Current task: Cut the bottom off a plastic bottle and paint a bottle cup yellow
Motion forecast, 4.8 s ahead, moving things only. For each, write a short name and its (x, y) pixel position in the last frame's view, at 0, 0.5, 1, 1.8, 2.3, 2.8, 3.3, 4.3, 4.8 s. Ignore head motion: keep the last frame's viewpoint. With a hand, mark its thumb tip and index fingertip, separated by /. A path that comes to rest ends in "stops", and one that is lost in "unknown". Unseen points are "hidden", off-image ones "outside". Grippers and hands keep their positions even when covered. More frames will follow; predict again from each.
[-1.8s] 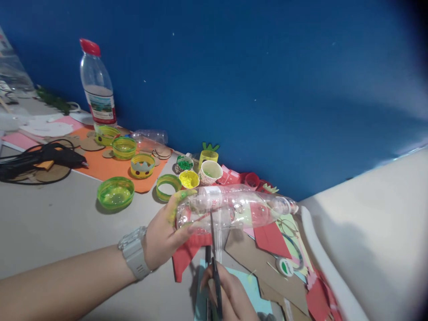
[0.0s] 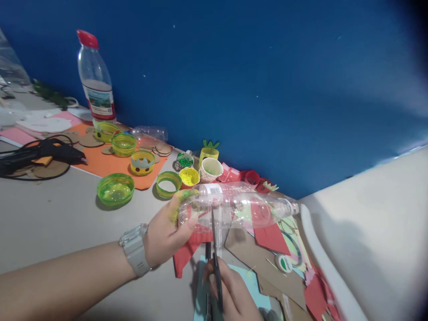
left hand: (194, 212)/(196, 192) (194, 212)/(195, 194) (194, 216)/(199, 196) (197, 207)/(203, 204) (199, 212)/(196, 200) stops
right hand: (214, 272)/(206, 289) (214, 270)/(205, 288) (212, 271)/(204, 289) (214, 269)/(206, 283) (213, 269)/(202, 281) (213, 272)/(208, 289) (215, 273)/(207, 289) (216, 274)/(206, 288) (210, 273)/(200, 273)

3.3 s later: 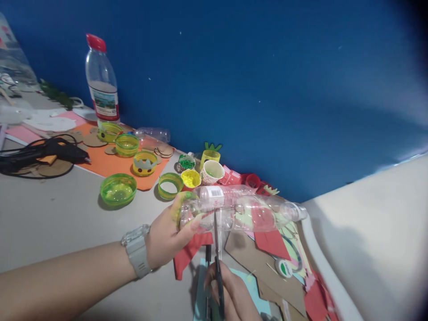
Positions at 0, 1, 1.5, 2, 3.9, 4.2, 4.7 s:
clear plastic bottle: (241, 213) (238, 212) (236, 210) (233, 207) (229, 215) (227, 213) (229, 208)
right hand: (215, 276)/(206, 291) (217, 276)/(206, 290) (211, 276)/(200, 275) (212, 273)/(205, 288) (219, 280)/(199, 276) (216, 274)/(198, 272) (217, 275)/(200, 281)

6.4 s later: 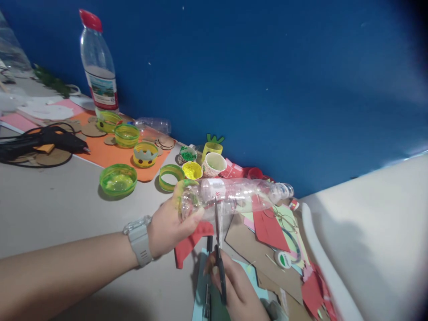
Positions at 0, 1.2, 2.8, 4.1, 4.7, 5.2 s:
clear plastic bottle: (235, 197) (233, 199) (235, 203) (234, 196) (238, 204) (243, 212)
left hand: (203, 205)/(204, 189) (201, 202)/(203, 193) (207, 220)/(201, 189) (204, 208)/(202, 190) (204, 217)/(205, 194) (203, 216)/(205, 192)
right hand: (216, 263)/(207, 276) (216, 269)/(200, 261) (221, 274)/(206, 265) (218, 265)/(200, 261) (216, 265)/(200, 264) (215, 264)/(198, 263)

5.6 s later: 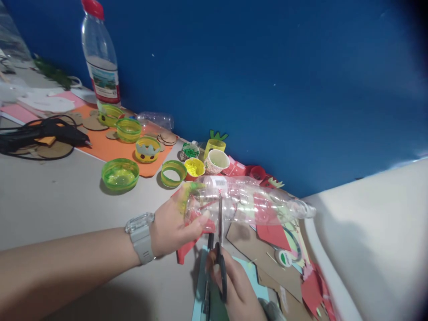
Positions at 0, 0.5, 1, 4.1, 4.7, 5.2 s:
clear plastic bottle: (245, 206) (239, 201) (238, 202) hidden (256, 224) (281, 231)
right hand: (218, 262)/(199, 261) (220, 264)/(203, 262) (219, 260)/(204, 262) (220, 266)/(207, 258) (214, 265)/(210, 258) (216, 269)/(215, 278)

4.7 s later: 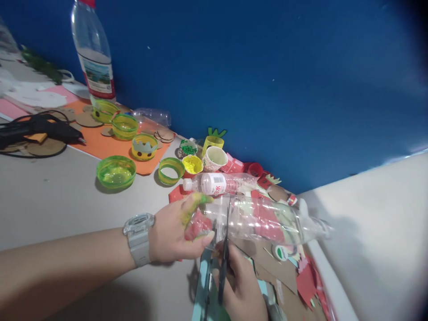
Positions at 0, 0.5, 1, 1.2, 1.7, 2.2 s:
clear plastic bottle: (254, 220) (279, 227) hidden hidden hidden hidden
black-handled scissors: (225, 250) (225, 247) (228, 251) (244, 247) (242, 241) (250, 246)
clear plastic bottle bottom: hidden (206, 222) (208, 236) (206, 225) (214, 238) (213, 243)
left hand: (207, 234)/(210, 203) (207, 238)/(209, 203) (211, 258)/(218, 229) (215, 244)/(215, 206) (222, 273)/(221, 212) (225, 282)/(225, 231)
right hand: (213, 261)/(208, 255) (214, 265)/(214, 274) (221, 261)/(212, 267) (230, 260)/(214, 257) (227, 256)/(216, 238) (225, 261)/(226, 230)

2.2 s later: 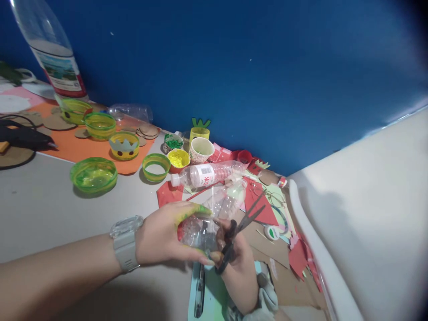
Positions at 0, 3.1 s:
black-handled scissors: (236, 232) (203, 243)
clear plastic bottle bottom: (201, 234) (185, 229)
left hand: (213, 270)/(213, 221) (197, 238)/(193, 204)
right hand: (212, 250)/(213, 220) (201, 260)/(196, 260)

